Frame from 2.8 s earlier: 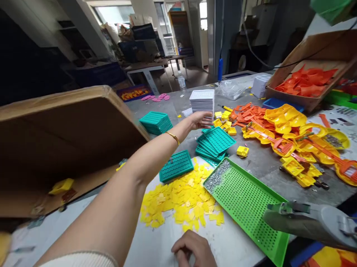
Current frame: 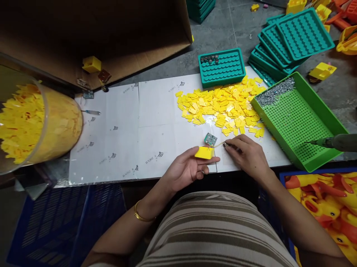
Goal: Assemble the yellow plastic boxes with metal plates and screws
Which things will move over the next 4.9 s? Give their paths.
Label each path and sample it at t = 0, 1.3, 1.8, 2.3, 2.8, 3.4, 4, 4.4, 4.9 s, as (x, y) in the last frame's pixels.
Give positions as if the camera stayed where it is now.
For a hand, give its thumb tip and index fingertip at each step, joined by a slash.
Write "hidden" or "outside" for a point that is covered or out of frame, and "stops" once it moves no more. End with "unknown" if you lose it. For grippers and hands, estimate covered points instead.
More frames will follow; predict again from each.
yellow plastic box: (204, 153) (214, 154) (215, 156) (212, 155) (217, 165) (217, 167) (214, 165) (216, 154) (213, 151)
small wired circuit board: (210, 139) (214, 137) (216, 138) (208, 137) (217, 146) (225, 146) (225, 145) (224, 141) (211, 169)
left hand: (200, 148)/(211, 149) (214, 156)/(216, 144) (217, 159)/(216, 146) (221, 164)/(216, 146) (225, 173)/(225, 156) (226, 164)/(226, 163) (223, 158)/(224, 159) (217, 150)/(220, 144) (212, 146)/(217, 141)
right hand: (227, 146)/(224, 143) (219, 161)/(215, 158) (221, 160)/(218, 161) (225, 165)/(216, 160) (217, 151)/(213, 141) (225, 148)/(224, 148) (227, 148)/(224, 142) (226, 147)/(228, 142) (220, 171)/(212, 173)

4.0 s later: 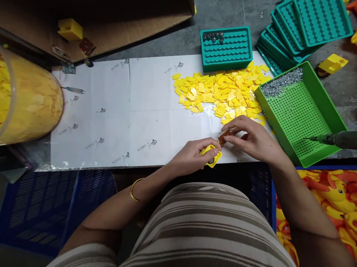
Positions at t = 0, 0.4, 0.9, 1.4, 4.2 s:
yellow plastic box: (211, 156) (214, 145) (211, 142) (211, 145) (234, 142)
small wired circuit board: (224, 136) (224, 132) (208, 160) (207, 164) (234, 142)
left hand: (221, 149)/(221, 151) (215, 141)/(218, 135) (210, 137)/(215, 131) (210, 149)/(216, 135) (241, 140)/(237, 133)
right hand: (225, 139)/(223, 133) (226, 138)/(228, 133) (217, 163)/(208, 164) (215, 167)/(207, 166) unknown

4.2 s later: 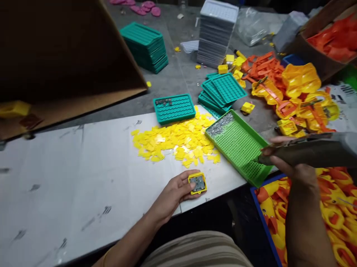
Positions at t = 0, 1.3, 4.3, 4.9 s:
yellow plastic box: (197, 183) (211, 172) (174, 167) (159, 159)
small wired circuit board: (197, 183) (211, 172) hidden hidden
grey electric screwdriver: hidden (281, 93) (286, 158) (286, 158)
left hand: (200, 180)/(200, 171) (215, 169)/(212, 165) (171, 178)/(182, 154) (155, 170)/(165, 148)

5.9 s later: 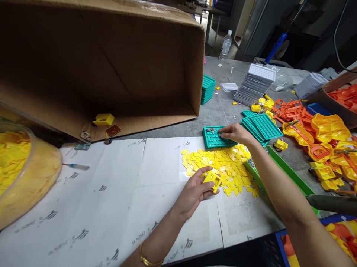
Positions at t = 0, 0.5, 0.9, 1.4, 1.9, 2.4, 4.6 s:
yellow plastic box: (212, 181) (211, 180) (211, 180) (204, 172) (200, 169) (203, 171) (201, 174)
silver button batteries: hidden (217, 136) (215, 136) (213, 153) (205, 169) hidden hidden
left hand: (215, 183)/(212, 170) (213, 180)/(210, 168) (213, 181)/(210, 169) (204, 171)/(203, 164) (204, 170)/(205, 163) (208, 173)/(207, 165) unknown
right hand: (221, 136)/(217, 133) (219, 138)/(215, 134) (217, 138)/(214, 137) (213, 153)/(211, 151) (210, 171)/(204, 169) (210, 172)/(211, 171) (204, 176)/(206, 168)

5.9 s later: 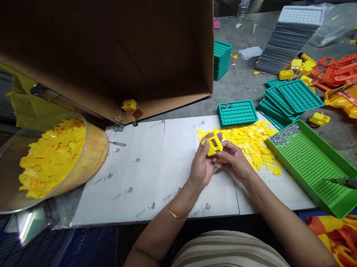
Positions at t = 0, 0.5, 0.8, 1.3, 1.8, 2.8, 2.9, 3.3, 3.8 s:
yellow plastic box: (214, 145) (224, 152) (204, 138) (216, 145) (225, 150) (232, 158) (237, 160) (277, 176) (273, 176)
grey electric screwdriver: (347, 182) (347, 182) (347, 182) (347, 182) (347, 182) outside outside outside outside
flat yellow plastic cover: hidden hidden hidden (236, 146) (229, 146) (235, 156) (240, 159) (281, 175) (277, 176)
silver button batteries: (214, 143) (226, 150) (201, 135) (213, 140) hidden hidden hidden hidden hidden
left hand: (208, 140)/(213, 135) (224, 151)/(223, 143) (205, 139)/(204, 131) (210, 141)/(214, 136) (220, 147)/(223, 142) (231, 154)/(229, 150) (238, 157)/(237, 154) (283, 175)/(277, 168) (279, 174)/(273, 169)
right hand: (216, 152)/(217, 150) (229, 156)/(226, 154) (230, 155)/(229, 154) (231, 153)/(229, 146) (231, 149)/(231, 147) outside outside outside (343, 124)/(328, 124)

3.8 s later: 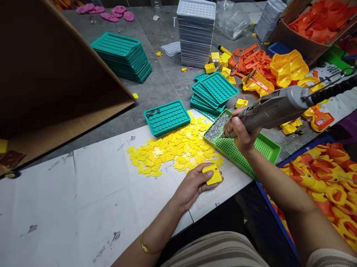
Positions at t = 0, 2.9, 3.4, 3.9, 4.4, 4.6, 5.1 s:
yellow plastic box: (3, 147) (3, 147) (41, 152) (79, 157) (132, 215) (131, 219) (139, 216)
small wired circuit board: (12, 159) (12, 159) (49, 155) (87, 151) (152, 212) (153, 216) (158, 218)
left hand: (215, 172)/(214, 166) outside (1, 144)/outside (65, 186)/(47, 165) (128, 238)/(117, 226) (119, 251)/(116, 236) (120, 258)/(124, 219)

